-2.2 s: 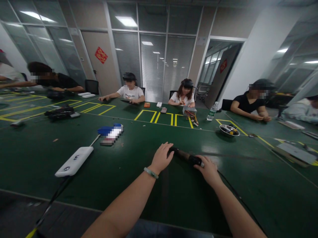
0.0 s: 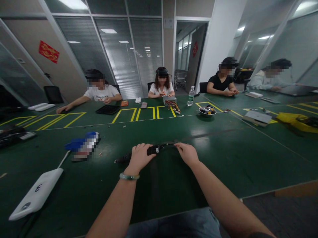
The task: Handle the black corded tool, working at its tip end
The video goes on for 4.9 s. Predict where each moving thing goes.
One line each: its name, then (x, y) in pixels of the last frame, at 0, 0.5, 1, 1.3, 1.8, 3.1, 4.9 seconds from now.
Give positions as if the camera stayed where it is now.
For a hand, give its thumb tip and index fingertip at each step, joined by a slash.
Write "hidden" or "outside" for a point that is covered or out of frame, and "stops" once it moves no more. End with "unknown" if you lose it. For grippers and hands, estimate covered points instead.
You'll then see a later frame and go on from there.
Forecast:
left hand: (155, 153)/(153, 146) (162, 151)/(163, 145) (163, 157)/(167, 153) (165, 157)/(169, 152) (165, 156)/(168, 153) (165, 157)/(167, 154) (166, 160)/(167, 149)
right hand: (178, 146)/(175, 143) (176, 149)/(174, 146) (173, 154)/(172, 153) (175, 154)/(174, 152) (179, 155)/(178, 155) (172, 153)/(169, 149) unknown

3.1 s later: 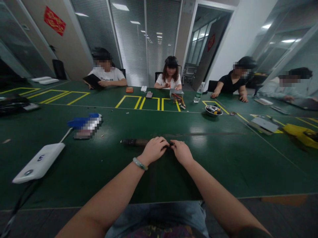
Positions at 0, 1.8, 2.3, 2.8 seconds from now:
black corded electric screwdriver: (144, 143) hidden (237, 145) (237, 145)

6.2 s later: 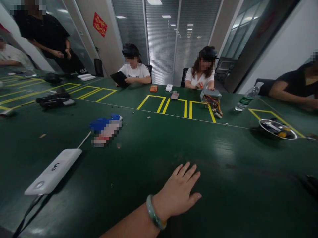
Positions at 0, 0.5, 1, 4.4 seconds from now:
black corded electric screwdriver: (313, 182) hidden hidden (180, 176)

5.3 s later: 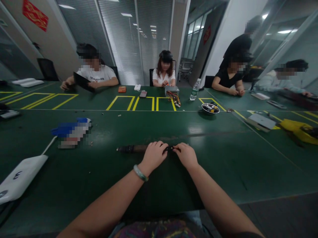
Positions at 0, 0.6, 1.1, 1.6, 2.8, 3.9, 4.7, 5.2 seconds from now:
left hand: (167, 151)/(168, 147) (165, 159)/(165, 155) stops
right hand: (176, 148)/(175, 148) (172, 156)/(171, 155) (171, 157)/(170, 156) (169, 157)/(168, 156) (170, 155)/(169, 155) (170, 156)/(169, 155) (170, 157)/(169, 157) (169, 155)/(168, 154)

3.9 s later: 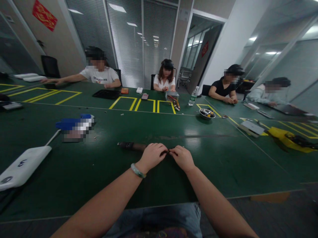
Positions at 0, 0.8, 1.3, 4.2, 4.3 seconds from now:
black corded electric screwdriver: (142, 147) (141, 147) (141, 147) (241, 148) (241, 148)

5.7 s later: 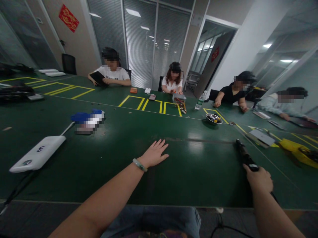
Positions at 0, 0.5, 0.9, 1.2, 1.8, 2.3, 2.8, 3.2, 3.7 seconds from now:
black corded electric screwdriver: (245, 156) (242, 157) (217, 150) (186, 147) (148, 143) (146, 142) stops
left hand: (168, 156)/(169, 144) (168, 156)/(169, 145) (169, 155)/(170, 142) (173, 162)/(177, 144) (168, 153)/(169, 140) (167, 150)/(168, 144) (163, 149)/(165, 144) (167, 149)/(167, 146) (166, 149)/(168, 147)
right hand: (245, 163)/(256, 167) (242, 164)/(251, 166) (224, 164)/(227, 160) (195, 160)/(195, 150) (170, 151)/(168, 143) (186, 162)/(182, 158) (180, 143)/(177, 141) (176, 148)/(174, 147) (175, 148)/(174, 147)

